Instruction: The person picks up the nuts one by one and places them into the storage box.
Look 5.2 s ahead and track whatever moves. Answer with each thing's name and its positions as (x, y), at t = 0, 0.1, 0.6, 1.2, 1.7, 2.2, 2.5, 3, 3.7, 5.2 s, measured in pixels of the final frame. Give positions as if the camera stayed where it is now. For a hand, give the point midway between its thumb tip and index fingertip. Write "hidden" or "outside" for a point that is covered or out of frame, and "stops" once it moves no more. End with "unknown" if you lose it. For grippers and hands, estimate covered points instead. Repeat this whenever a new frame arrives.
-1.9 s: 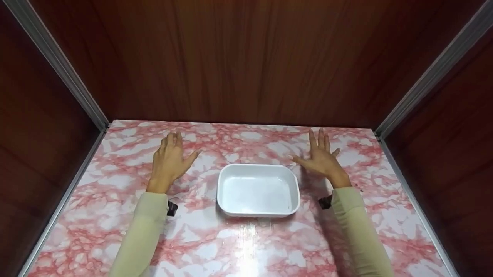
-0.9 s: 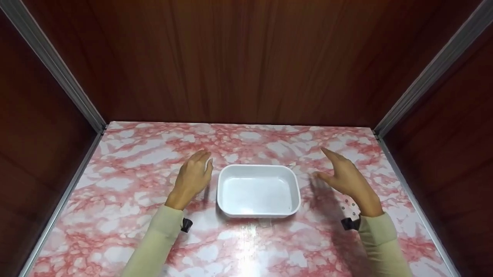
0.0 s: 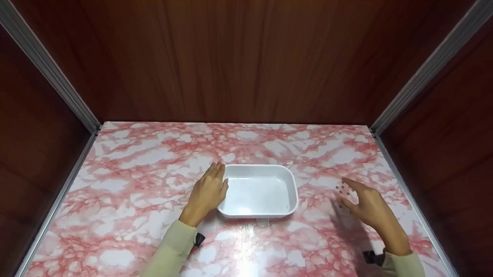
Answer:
right hand: (344, 185) (347, 189) (361, 206) (364, 216) (365, 217) (365, 215) (365, 217) (365, 222) (350, 212) (303, 182)

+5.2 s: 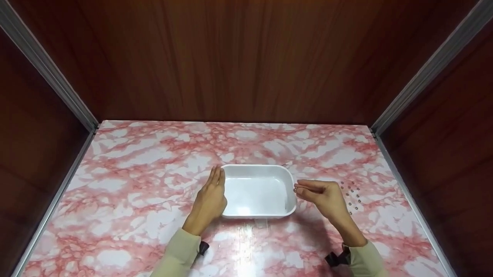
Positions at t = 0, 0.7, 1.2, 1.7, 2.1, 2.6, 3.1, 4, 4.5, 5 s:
small metal nut: (294, 189) (282, 179) (271, 172) (263, 172) (258, 174) (256, 173) (237, 189) stops
right hand: (301, 183) (289, 172) (276, 164) (268, 164) (262, 166) (261, 170) (263, 169) (289, 171) (313, 177) (334, 184)

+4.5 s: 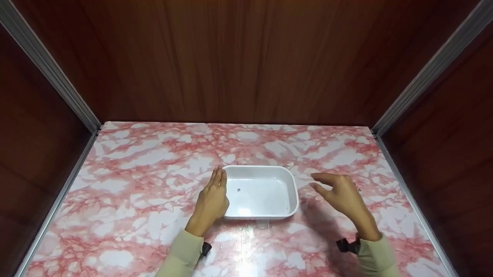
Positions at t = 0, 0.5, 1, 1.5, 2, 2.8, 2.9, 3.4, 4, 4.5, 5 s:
small metal nut: (352, 214) (352, 214) (352, 214) (352, 214) hidden hidden hidden hidden (342, 210) (324, 200) (307, 195)
right hand: (315, 177) (336, 184) (347, 202) (350, 212) (356, 219) (357, 222) (356, 221) (356, 220) (345, 206) (328, 195) (312, 189)

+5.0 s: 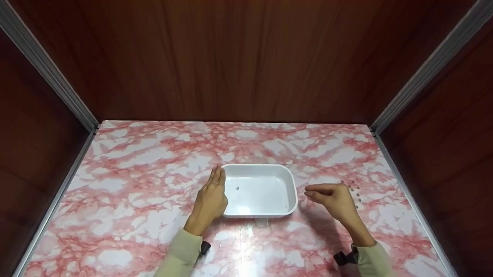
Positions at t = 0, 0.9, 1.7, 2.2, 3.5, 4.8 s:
small metal nut: (306, 193) (284, 178) (261, 174) (251, 173) (245, 184) (245, 184)
right hand: (310, 188) (288, 173) (265, 169) (254, 170) (250, 171) (309, 184)

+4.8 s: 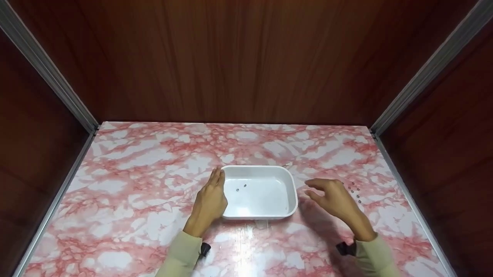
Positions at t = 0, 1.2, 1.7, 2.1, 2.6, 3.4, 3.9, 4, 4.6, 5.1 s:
small metal nut: hidden hidden hidden hidden hidden (328, 201) (315, 194) (311, 193) (293, 187) (277, 179)
right hand: (309, 186) (339, 210) (340, 207) (341, 210) (342, 210) (331, 197) (318, 189) (316, 187) (299, 183) (282, 174)

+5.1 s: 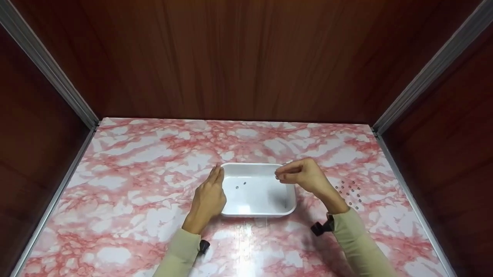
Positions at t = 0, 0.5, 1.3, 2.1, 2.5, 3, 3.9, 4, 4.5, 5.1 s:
small metal nut: (277, 177) (260, 173) (246, 170) (225, 186) hidden hidden hidden hidden hidden hidden
right hand: (281, 172) (263, 167) (250, 167) (246, 172) (253, 171) (287, 172) (354, 196) (359, 198) (362, 201) (360, 205)

